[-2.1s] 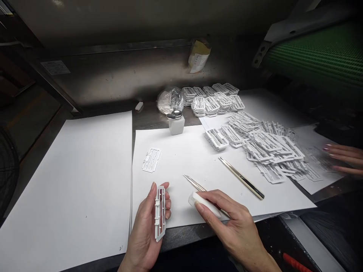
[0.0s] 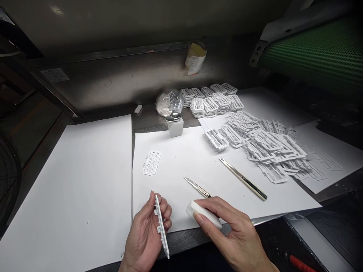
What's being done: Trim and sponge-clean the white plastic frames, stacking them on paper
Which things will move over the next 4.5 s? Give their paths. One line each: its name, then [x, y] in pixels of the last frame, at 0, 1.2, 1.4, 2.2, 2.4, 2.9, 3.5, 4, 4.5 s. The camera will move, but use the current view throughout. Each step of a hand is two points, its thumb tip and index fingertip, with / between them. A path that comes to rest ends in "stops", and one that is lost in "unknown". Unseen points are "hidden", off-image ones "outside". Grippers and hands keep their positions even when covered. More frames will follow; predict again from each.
white sponge: [203, 214] [198, 219] [198, 221] [180, 246] [164, 264] [185, 245] [194, 228] [179, 204] [200, 206]
white plastic frame: [162, 225] [147, 231] [150, 235] [151, 231] [151, 229] [149, 232] [152, 236] [156, 240] [153, 238]
left hand: [156, 194]/[159, 202] [148, 197]/[165, 181] [151, 196]/[163, 180] [151, 191]/[164, 180] [151, 191]/[164, 181] [150, 194]/[160, 182] [154, 196]/[163, 183] [155, 199]/[166, 182] [155, 199]/[165, 184]
right hand: [199, 215]/[194, 207] [196, 223]/[191, 211] [194, 224]/[189, 212] [180, 248]/[169, 236] [164, 264]/[155, 252] [184, 247]/[173, 235] [190, 230]/[181, 220] [176, 203]/[171, 198] [194, 207]/[190, 195]

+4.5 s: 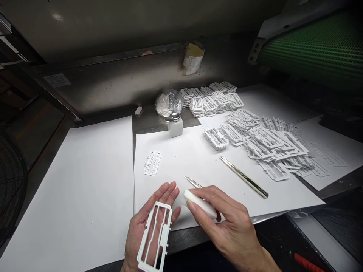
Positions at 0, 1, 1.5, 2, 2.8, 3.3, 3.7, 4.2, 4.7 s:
white sponge: [199, 204] [181, 207] [182, 196] [201, 185] [240, 184] [282, 197] [303, 204] [329, 212] [254, 196]
white plastic frame: [155, 236] [163, 253] [160, 252] [147, 238] [112, 157] hidden hidden hidden [118, 169]
white plastic frame: hidden hidden hidden hidden hidden hidden hidden [257, 156] [212, 215]
left hand: [157, 198]/[166, 183] [172, 198]/[183, 197] [172, 196]/[191, 200] [155, 185]/[166, 181] [121, 154]/[115, 151] [210, 154]/[205, 147] [266, 135]/[256, 134] [262, 145]/[264, 147] [210, 189]/[229, 208]
right hand: [194, 205]/[190, 194] [181, 222]/[177, 225] [184, 208]/[183, 210] [204, 197]/[194, 192] [242, 198]/[233, 189] [287, 214]/[273, 197] unknown

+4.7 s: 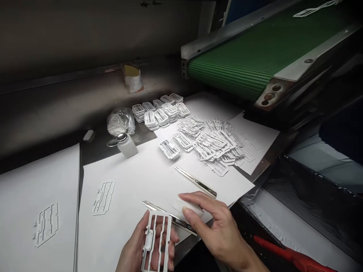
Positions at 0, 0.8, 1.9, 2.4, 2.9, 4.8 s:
white sponge: [189, 206] [182, 218] [165, 240] [169, 271] [169, 261] hidden
white plastic frame: [157, 243] [147, 262] [142, 255] [139, 249] [133, 260] hidden
left hand: [157, 211]/[174, 226] [147, 224]/[164, 243] [140, 224]/[148, 222] [131, 222]/[141, 209] [128, 225]/[136, 220] unknown
right hand: [186, 210]/[178, 197] [174, 218]/[163, 216] [165, 245]/[154, 230] outside/[155, 263] [169, 262]/[157, 250] [112, 137]/[113, 131]

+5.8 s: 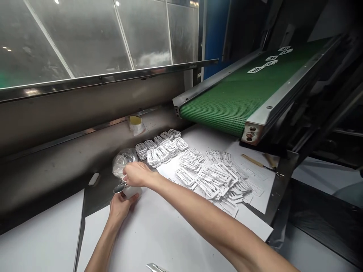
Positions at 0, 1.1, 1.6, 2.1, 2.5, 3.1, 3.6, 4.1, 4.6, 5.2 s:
white sponge: hidden hidden [212, 147] [244, 189] outside outside outside [185, 246] outside outside
white plastic frame: hidden hidden hidden [212, 184] outside outside outside outside outside outside
right hand: [123, 180]/[124, 174] [121, 185]/[123, 182] [209, 145]/[204, 144] [248, 188]/[239, 180] outside outside outside/[183, 260] [181, 244]/[175, 235] outside outside

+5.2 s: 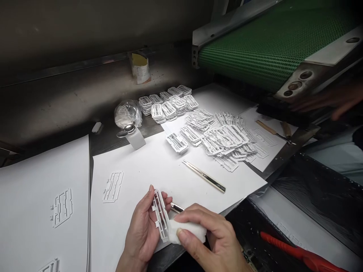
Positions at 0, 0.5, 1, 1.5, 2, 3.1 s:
white sponge: [186, 232] [181, 186] [176, 192] [189, 180] [183, 185] [180, 194]
white plastic frame: [161, 216] [174, 209] [165, 214] [171, 210] [167, 217] outside
left hand: [157, 189]/[160, 191] [157, 193]/[162, 177] [163, 190]/[160, 206] [158, 192]/[163, 187] [153, 197]/[160, 192] outside
right hand: [178, 233]/[171, 224] [187, 187]/[183, 182] [181, 190]/[177, 186] [194, 175]/[190, 173] [187, 179]/[184, 180] [179, 188]/[181, 185]

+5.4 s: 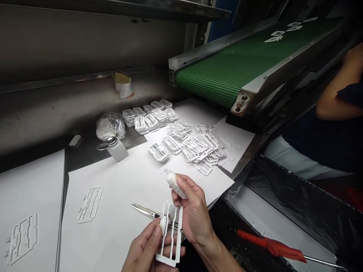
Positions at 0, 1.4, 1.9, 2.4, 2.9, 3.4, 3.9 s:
white sponge: [175, 184] [166, 198] [160, 202] [188, 192] [216, 182] [213, 181] [191, 182]
white plastic frame: [170, 233] [128, 239] outside hidden hidden hidden hidden
small stack of white plastic frames: hidden hidden hidden hidden [195, 145] [183, 167] [132, 237]
left hand: [161, 221]/[171, 219] [116, 217]/[147, 212] outside [166, 167]/[163, 166] [194, 141]/[188, 139] [179, 158]/[177, 159] [132, 207]/[121, 200]
right hand: [177, 176]/[173, 180] [168, 194]/[164, 192] [161, 196]/[162, 192] [193, 188]/[184, 190] [223, 179]/[213, 179] [217, 179]/[209, 177] [198, 175]/[194, 175]

